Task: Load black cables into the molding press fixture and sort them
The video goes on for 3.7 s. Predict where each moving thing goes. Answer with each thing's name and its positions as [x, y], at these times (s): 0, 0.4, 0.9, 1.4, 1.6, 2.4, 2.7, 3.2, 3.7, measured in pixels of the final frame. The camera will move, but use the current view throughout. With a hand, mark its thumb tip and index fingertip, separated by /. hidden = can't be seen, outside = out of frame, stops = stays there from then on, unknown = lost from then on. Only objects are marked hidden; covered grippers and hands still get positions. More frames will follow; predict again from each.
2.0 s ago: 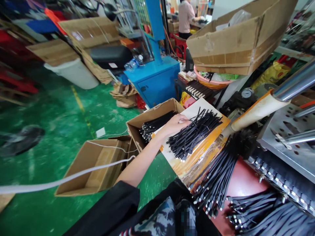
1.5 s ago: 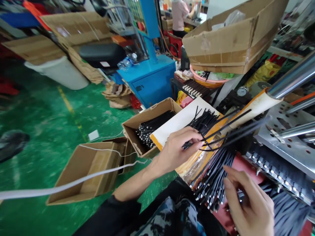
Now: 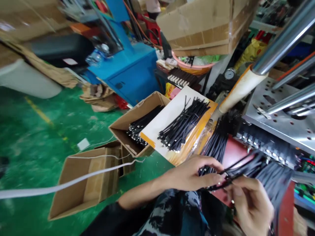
small bunch of black cables: [230, 172] [228, 174] [231, 177] [231, 177] [237, 185] [226, 191] [215, 184] [183, 155] [177, 154]
left hand: [223, 180]/[226, 175] [224, 177]/[222, 184] [223, 179]/[223, 186] [225, 182]/[221, 189] [230, 189]/[224, 193] [206, 188]/[198, 197] [198, 181]/[190, 191] [173, 165]/[170, 172] [167, 162]/[166, 168]
right hand: [234, 187]/[234, 191] [234, 182]/[238, 187] [228, 184]/[226, 194] outside outside [246, 187]/[232, 183] [234, 174]/[223, 176] [199, 140]/[192, 144] [194, 138]/[188, 140]

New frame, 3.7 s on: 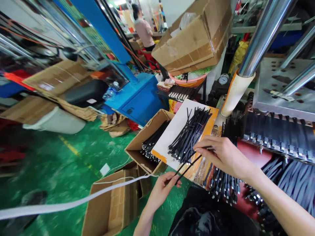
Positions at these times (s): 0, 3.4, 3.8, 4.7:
left hand: [180, 175]/[180, 182] [190, 168]/[189, 158] [219, 151]/[214, 153] [250, 179]/[244, 186]

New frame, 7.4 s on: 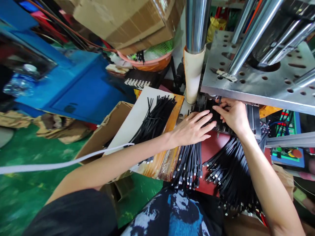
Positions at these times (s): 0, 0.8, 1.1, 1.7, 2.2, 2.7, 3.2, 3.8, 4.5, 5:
flat black cable: hidden hidden hidden hidden [207, 172] [199, 157] [208, 192] [213, 174] [212, 156] [224, 118]
flat black cable: hidden hidden hidden hidden [246, 174] [221, 166] [214, 184] [215, 175] [215, 156] [230, 118]
left hand: [209, 136]/[215, 124] [211, 113]/[216, 100] [213, 104]/[213, 100] [193, 143]/[188, 147] [209, 162]/[202, 163] [213, 170]/[213, 181] [211, 197]/[209, 212] [227, 169]/[226, 167] [230, 138]/[226, 140] [218, 118]/[224, 108]
right hand: [212, 106]/[215, 103] [224, 116]/[215, 105] [222, 102]/[218, 97] [233, 156]/[240, 164] [250, 176]/[245, 178] [222, 202]/[220, 212] [206, 203]/[209, 207] [205, 185]/[205, 193] [202, 173]/[206, 185] [224, 108]/[227, 115]

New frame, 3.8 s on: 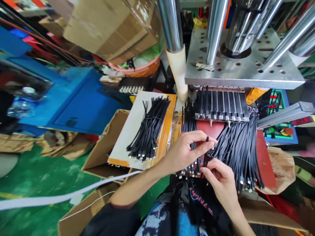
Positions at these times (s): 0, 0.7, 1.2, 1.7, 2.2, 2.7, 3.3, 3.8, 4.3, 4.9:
flat black cable: [205, 154] [204, 140] [212, 107] [211, 103] hidden hidden [212, 103] stops
flat black cable: [209, 155] [207, 140] [217, 105] [217, 102] hidden hidden [218, 103] stops
flat black cable: hidden hidden hidden hidden hidden hidden [191, 139] [204, 170] [213, 157] [213, 159]
flat black cable: hidden hidden hidden hidden hidden hidden [236, 167] [211, 159] [223, 164] [219, 161]
left hand: [215, 146]/[216, 147] [217, 121]/[214, 124] [207, 108]/[212, 98] [212, 127]/[217, 115] [218, 113]/[217, 98] [215, 95]/[217, 89] [200, 144]/[195, 148] [216, 175]/[209, 182] [225, 159]/[226, 151] [228, 154]/[229, 155]
right hand: [203, 168]/[204, 175] [198, 158]/[204, 169] [211, 97]/[216, 104] [211, 95]/[214, 95] [224, 103]/[217, 95] [225, 94]/[219, 90] [233, 164]/[233, 172] [209, 189]/[216, 196] [214, 163]/[213, 172] [217, 160]/[218, 170]

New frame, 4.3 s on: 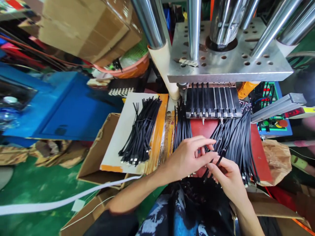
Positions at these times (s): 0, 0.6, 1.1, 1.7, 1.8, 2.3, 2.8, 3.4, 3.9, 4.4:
flat black cable: [207, 156] [206, 158] [206, 124] [218, 102] [218, 101] [217, 101] hidden hidden hidden [215, 99]
flat black cable: [218, 163] [212, 160] [212, 126] [222, 100] [223, 99] [222, 99] hidden hidden hidden [220, 99]
left hand: [216, 159]/[218, 150] [218, 154]/[220, 154] [216, 98]/[213, 105] [211, 120]/[216, 112] [213, 119]/[217, 112] [216, 126]/[218, 113] [222, 116]/[220, 101] [216, 88]/[216, 89] [216, 94]/[216, 92] [178, 141]/[176, 145]
right hand: [207, 163]/[207, 173] [209, 160]/[210, 171] [208, 154]/[216, 165] [214, 94]/[218, 99] [215, 95]/[218, 99] [215, 95]/[215, 93] [229, 106]/[220, 98] [223, 90]/[220, 88] [224, 91]/[222, 86] [228, 148]/[230, 154]

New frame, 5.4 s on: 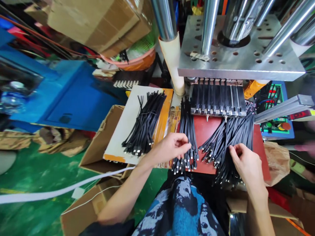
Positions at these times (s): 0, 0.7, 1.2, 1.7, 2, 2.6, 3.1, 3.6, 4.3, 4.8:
flat black cable: [187, 143] [205, 162] [199, 183] [215, 155] [213, 158] [215, 132] [233, 100] [230, 101] hidden hidden
flat black cable: [232, 152] [212, 152] [230, 160] [220, 158] [224, 159] [220, 132] [238, 100] [236, 101] hidden hidden
left hand: [192, 147]/[185, 150] [215, 169]/[212, 177] [213, 188]/[210, 195] [225, 153]/[225, 146] [227, 150]/[226, 156] [231, 106]/[224, 114] [228, 110]/[235, 102] [234, 124]/[237, 110] [239, 107]/[236, 94] [235, 91]/[231, 85]
right hand: [230, 147]/[234, 153] [208, 178]/[214, 193] [221, 164]/[219, 177] [215, 162]/[214, 172] [220, 162]/[214, 157] [212, 160]/[215, 172] [236, 90]/[238, 99] [235, 91]/[236, 92] [241, 92]/[231, 84] unknown

